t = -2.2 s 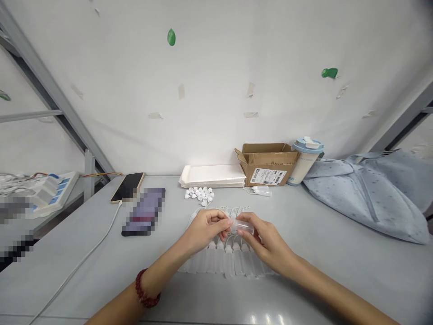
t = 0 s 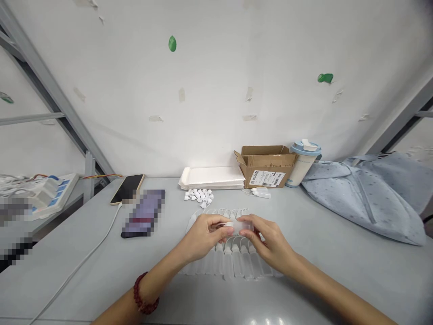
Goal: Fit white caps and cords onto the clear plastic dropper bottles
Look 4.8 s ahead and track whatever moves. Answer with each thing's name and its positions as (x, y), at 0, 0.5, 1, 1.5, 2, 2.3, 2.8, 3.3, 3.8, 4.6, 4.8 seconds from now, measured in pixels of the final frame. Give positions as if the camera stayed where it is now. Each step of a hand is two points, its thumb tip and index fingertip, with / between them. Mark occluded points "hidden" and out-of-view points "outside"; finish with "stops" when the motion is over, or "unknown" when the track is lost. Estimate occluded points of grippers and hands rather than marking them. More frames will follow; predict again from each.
clear plastic dropper bottle: (242, 227) (242, 228) (240, 226) (241, 227) (241, 229) (242, 230) (240, 229) (250, 210) (261, 198) (266, 197) (265, 198)
small white nozzle cap: (230, 225) (232, 224) (229, 222) (231, 225) (231, 227) (231, 228) (232, 230) (242, 207) (254, 196) (258, 196) (258, 197)
left hand: (235, 228)/(235, 235) (236, 228)/(238, 235) (231, 218)/(231, 235) (235, 230)/(235, 234) (235, 224)/(233, 243) (235, 226)/(232, 247) (238, 233)/(226, 250) (215, 211)/(216, 216) (202, 206)/(208, 203) (203, 201)/(203, 199) (208, 204)/(206, 201)
right hand: (243, 229)/(236, 222) (244, 221)/(239, 228) (243, 230)/(237, 220) (245, 223)/(240, 231) (244, 233)/(237, 223) (245, 235)/(239, 227) (243, 219)/(256, 238) (252, 203)/(257, 216) (262, 197)/(259, 199) (269, 199)/(264, 195) (266, 200)/(262, 198)

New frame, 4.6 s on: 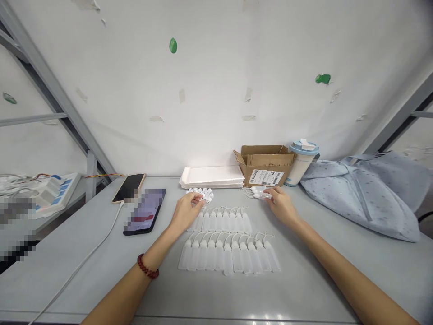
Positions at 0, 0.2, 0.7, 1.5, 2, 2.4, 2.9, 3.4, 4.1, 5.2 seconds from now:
small white nozzle cap: (202, 200) (205, 200) (210, 207) (226, 214) (228, 219) stops
left hand: (203, 200)/(203, 198) (208, 203)/(206, 200) (214, 207)/(212, 204) (226, 217)/(228, 210) (230, 222)/(230, 218) (231, 223)/(231, 221) (232, 219)/(230, 221) (233, 226)/(229, 221) (235, 222)/(234, 228) (234, 222)/(233, 221)
right hand: (268, 198)/(263, 194) (265, 198)/(261, 197) (248, 221)/(258, 226) (241, 219)/(245, 235) (240, 219)/(242, 237) (241, 216)/(237, 225) (242, 214)/(237, 221) (242, 214)/(237, 222) (242, 214)/(238, 223) (239, 223)/(238, 222)

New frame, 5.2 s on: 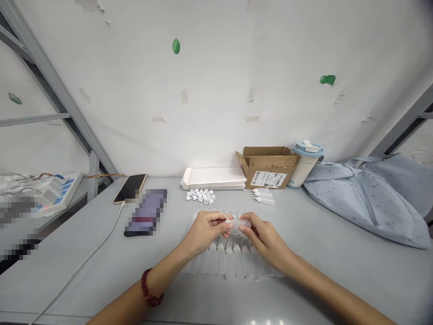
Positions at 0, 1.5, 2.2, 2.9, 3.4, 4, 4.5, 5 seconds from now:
clear plastic dropper bottle: (240, 226) (242, 226) (242, 226) (243, 227) (244, 227) (244, 228) (244, 229) (254, 206)
small white nozzle cap: (229, 223) hidden (234, 225) (234, 226) (235, 227) (236, 229) (241, 216) (244, 206)
left hand: (236, 224)/(235, 223) (237, 222)/(236, 238) (237, 226)/(234, 237) (235, 220)/(238, 241) (235, 230)/(230, 245) (237, 234)/(232, 244) (238, 226)/(233, 245) (211, 205)/(211, 214)
right hand: (241, 225)/(239, 224) (246, 217)/(251, 234) (245, 220)/(248, 235) (248, 217)/(250, 231) (247, 216)/(256, 234) (245, 214)/(251, 233) (246, 218)/(247, 234) (253, 206)/(251, 207)

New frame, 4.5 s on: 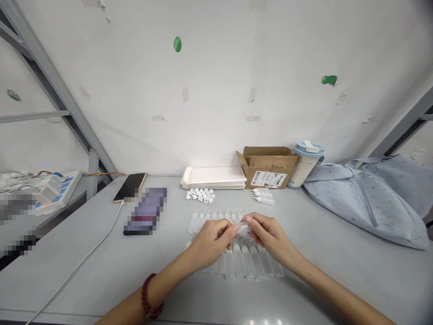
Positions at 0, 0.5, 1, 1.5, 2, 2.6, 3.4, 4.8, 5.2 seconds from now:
clear plastic dropper bottle: (244, 228) (254, 206) (266, 201) (267, 204) stops
clear plastic dropper bottle: hidden (241, 224) (241, 224) (241, 224) (241, 224) (241, 223) (243, 212) (246, 232) (244, 231)
small white nozzle cap: (241, 216) (244, 205) (259, 199) (259, 202) stops
small white nozzle cap: hidden hidden hidden hidden (188, 198) (202, 200) (212, 203) (230, 221) (233, 223)
left hand: (238, 226)/(233, 244) (211, 204)/(211, 213) (187, 198)/(192, 197) (188, 200)/(192, 200) (190, 199)/(192, 199) (204, 197)/(204, 197) (214, 202)/(214, 199) (231, 223)/(230, 218) (233, 222)/(231, 220)
right hand: (246, 218)/(247, 233) (253, 206)/(251, 207) (265, 200)/(263, 199) (268, 205)/(265, 203) (265, 203)/(261, 200) (244, 228)/(240, 233) (245, 222)/(239, 221) (245, 225)/(246, 226) (242, 226)/(244, 228)

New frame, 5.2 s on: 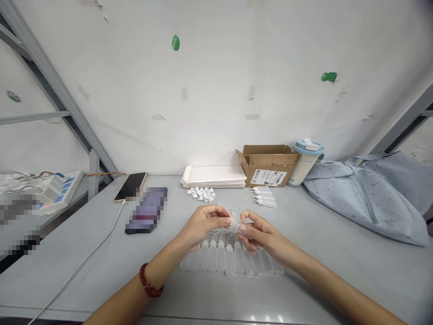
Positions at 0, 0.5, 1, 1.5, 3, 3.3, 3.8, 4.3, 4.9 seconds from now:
left hand: (233, 220)/(231, 219) (236, 227)/(233, 220) (237, 224)/(237, 224) (237, 222)/(238, 226) (236, 219)/(231, 234) (237, 222)/(234, 228) (234, 214)/(228, 236) (239, 227)/(231, 240) (236, 218)/(231, 239)
right hand: (242, 224)/(244, 226) (242, 219)/(245, 226) (242, 219)/(246, 227) (242, 217)/(245, 226) (239, 223)/(238, 235) (242, 218)/(246, 239) (241, 226)/(234, 222) (243, 218)/(255, 234) (241, 221)/(244, 234)

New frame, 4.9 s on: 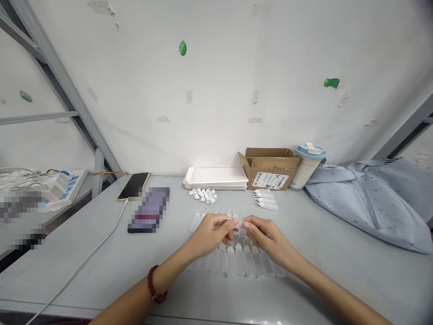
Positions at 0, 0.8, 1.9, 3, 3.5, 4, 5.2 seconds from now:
clear plastic dropper bottle: (244, 227) (248, 230) (270, 210) stops
small white nozzle cap: (237, 227) (239, 229) (261, 211) stops
small white nozzle cap: hidden hidden hidden hidden (204, 206) (204, 208) (206, 197)
left hand: (238, 220)/(232, 241) (242, 230)/(230, 246) (206, 201)/(210, 205) (205, 204)/(212, 204) (204, 206)/(209, 209) (201, 209)/(208, 214) (208, 202)/(207, 198)
right hand: (243, 223)/(246, 237) (246, 219)/(258, 238) (268, 209)/(268, 209) (247, 227)/(236, 225) (245, 229)/(234, 228) (245, 227)/(236, 229) (245, 225)/(238, 228)

